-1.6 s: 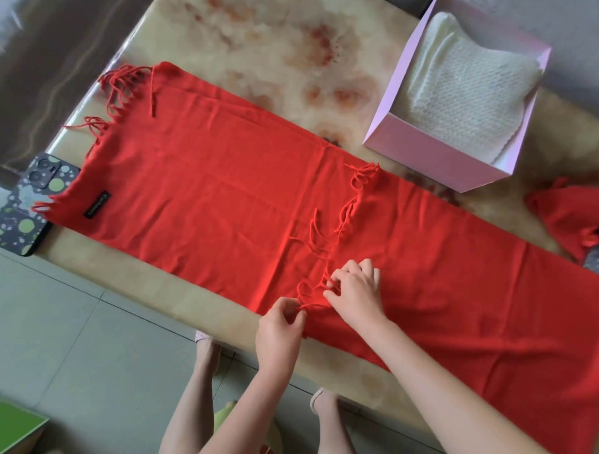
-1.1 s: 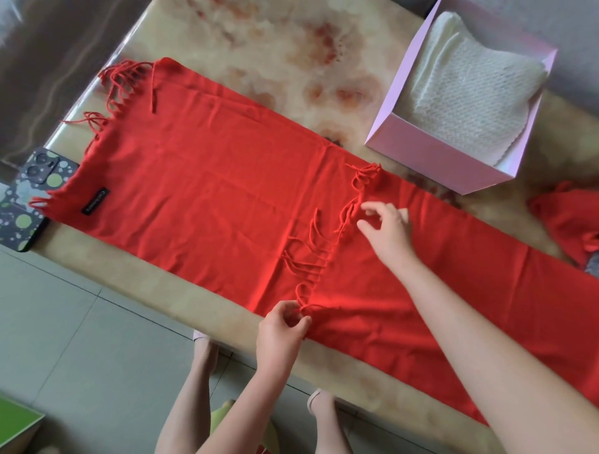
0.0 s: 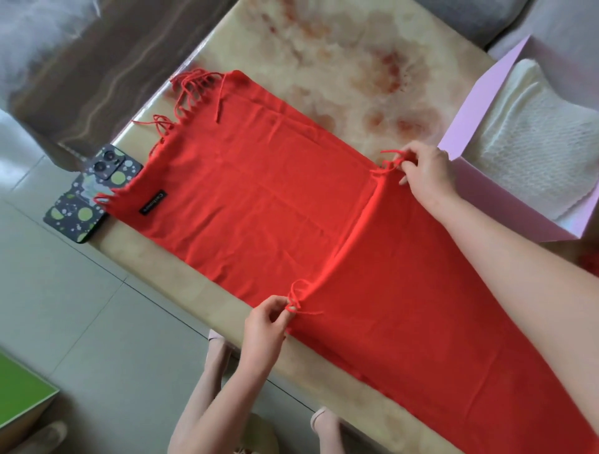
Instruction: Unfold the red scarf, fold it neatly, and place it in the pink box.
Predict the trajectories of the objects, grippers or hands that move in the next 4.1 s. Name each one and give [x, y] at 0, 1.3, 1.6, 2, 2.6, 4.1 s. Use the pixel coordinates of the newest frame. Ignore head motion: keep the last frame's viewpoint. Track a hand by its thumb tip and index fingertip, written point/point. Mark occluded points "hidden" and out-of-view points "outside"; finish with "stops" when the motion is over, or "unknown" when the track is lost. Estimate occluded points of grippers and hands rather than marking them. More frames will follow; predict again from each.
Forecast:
red fringed scarf: [360, 267] [289, 220] [285, 217] [275, 211] [271, 213] [276, 213]
left hand: [293, 308]/[297, 309] [121, 205]/[125, 199] [118, 203]/[123, 197] [101, 200]/[106, 189] [102, 205]/[105, 187] [148, 178]/[145, 158]
right hand: [404, 163]/[394, 160] [235, 66]/[239, 65] [225, 61]/[225, 61] [227, 44]/[223, 44] [224, 67]/[204, 53] [181, 95]/[183, 83]

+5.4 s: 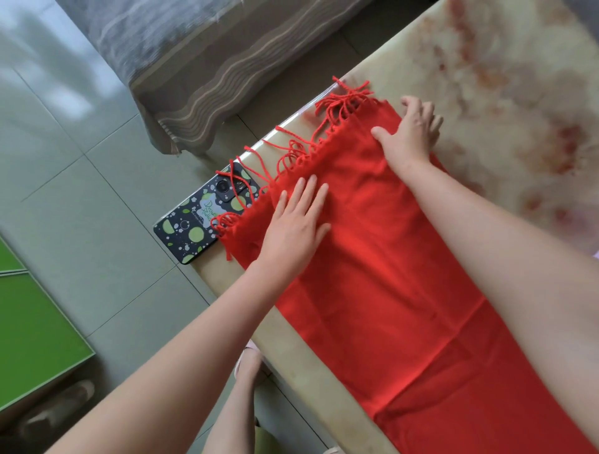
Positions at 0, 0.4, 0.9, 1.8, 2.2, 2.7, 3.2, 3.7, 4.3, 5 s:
red fringed scarf: [407, 300] [410, 292] [410, 292] [409, 301] [414, 307] [420, 313] [418, 314] [418, 307] [414, 302] [417, 296]
left hand: [326, 221]/[325, 182] [314, 235]/[312, 198] [307, 254]/[310, 207] [253, 269]/[244, 254] [237, 240]/[225, 239] [223, 237]/[209, 241] [279, 279]/[244, 276] [272, 275]/[244, 277] [271, 269]/[252, 275] [273, 273]/[261, 277]
right hand: [374, 127]/[400, 100] [385, 109]/[393, 100] [385, 115]/[391, 113] [404, 140]/[421, 134] [418, 153]/[432, 145] [411, 183]/[419, 163] [440, 172]/[444, 170] [428, 162]/[437, 153] [422, 141]/[423, 145] [426, 155]/[424, 144]

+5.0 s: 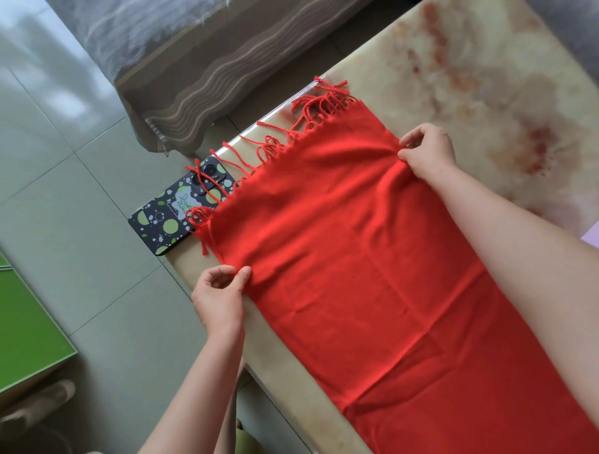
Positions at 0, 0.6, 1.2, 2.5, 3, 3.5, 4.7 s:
red fringed scarf: [388, 290] [390, 294] [382, 291] [403, 320] [413, 333] [421, 331] [434, 354]
left hand: [247, 266]/[233, 269] [248, 264]/[243, 253] [230, 232]/[222, 219] [389, 178]/[391, 140] [410, 206]/[417, 164] [444, 272]/[463, 232] outside/[446, 415]
right hand: [401, 154]/[398, 143] [394, 144]/[401, 140] [353, 107]/[362, 103] [457, 216]/[462, 220] [484, 255]/[492, 256] [524, 298]/[525, 294] outside

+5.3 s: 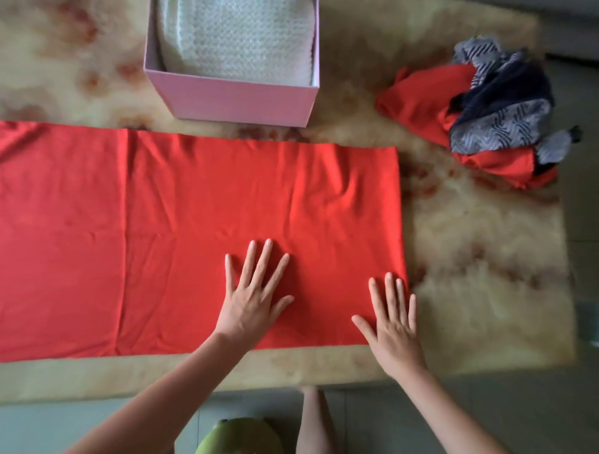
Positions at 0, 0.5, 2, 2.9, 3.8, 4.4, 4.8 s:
red fringed scarf: [192, 243] [204, 234] [297, 259] [291, 259] [398, 269] [348, 259] [273, 255]
left hand: [290, 295]/[282, 257] [340, 202]/[341, 166] [386, 156]/[403, 140] [396, 169]/[398, 157] [542, 165]/[563, 160] [486, 133]/[481, 135] [341, 142]/[342, 124]
right hand: [355, 312]/[374, 279] [373, 190]/[389, 161] [402, 323]/[412, 327] [412, 327]/[405, 329] [540, 343]/[543, 343] [470, 342]/[481, 342] [345, 356]/[349, 355]

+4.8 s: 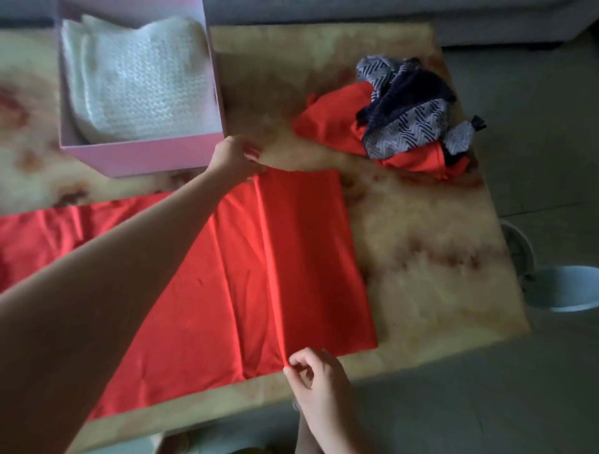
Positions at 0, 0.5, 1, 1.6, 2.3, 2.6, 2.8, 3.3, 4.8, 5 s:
red fringed scarf: [215, 286] [172, 293] [127, 302] [116, 300] [114, 302] [118, 306] [118, 306] [118, 306] [133, 307] [132, 303]
left hand: [262, 172]/[261, 156] [162, 194]/[156, 176] [1, 220]/outside outside [60, 273]/[68, 237] [98, 264]/[103, 236] [147, 232]/[148, 205] [192, 202]/[188, 182] [233, 195]/[243, 183] [229, 193]/[241, 189]
right hand: [286, 369]/[292, 368] [175, 388]/[181, 387] [10, 433]/[23, 426] outside [119, 358]/[143, 319] [148, 359]/[172, 322] [213, 378]/[237, 344] [209, 388]/[232, 356] [261, 366]/[267, 355] [264, 382]/[266, 370]

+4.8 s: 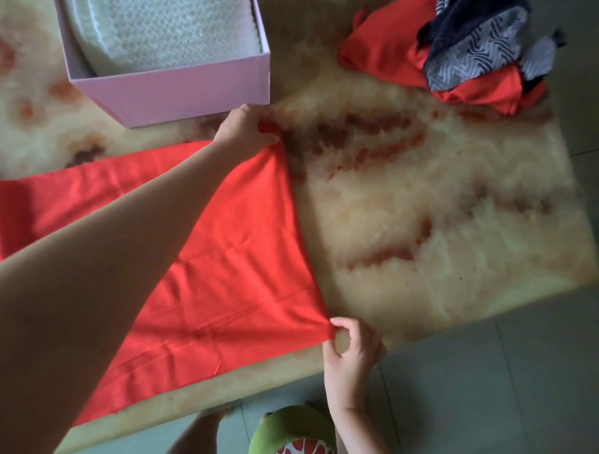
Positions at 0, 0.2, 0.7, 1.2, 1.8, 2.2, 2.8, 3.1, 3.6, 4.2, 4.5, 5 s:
red fringed scarf: [178, 276] [178, 272] [187, 268] [180, 268] [167, 266] [170, 271] [162, 262] [166, 259] [167, 262] [157, 271] [124, 287] [109, 286]
left hand: [273, 142]/[284, 127] [269, 141]/[283, 135] [272, 138]/[289, 130] [274, 146]/[279, 120] [295, 209]/[294, 161] [293, 175]/[291, 132] [297, 143]/[255, 129] [274, 138]/[256, 130] [274, 136]/[261, 135] [204, 137]/[198, 134] [99, 157]/[94, 153] outside
right hand: [327, 330]/[332, 319] [333, 346]/[336, 334] [339, 328]/[334, 307] [318, 310]/[333, 278] [276, 276]/[305, 240] [291, 291]/[320, 254] [314, 323]/[328, 324] [314, 324]/[327, 325] [317, 323]/[327, 321] [244, 359]/[253, 357] [153, 396]/[166, 394] [51, 414]/[72, 401]

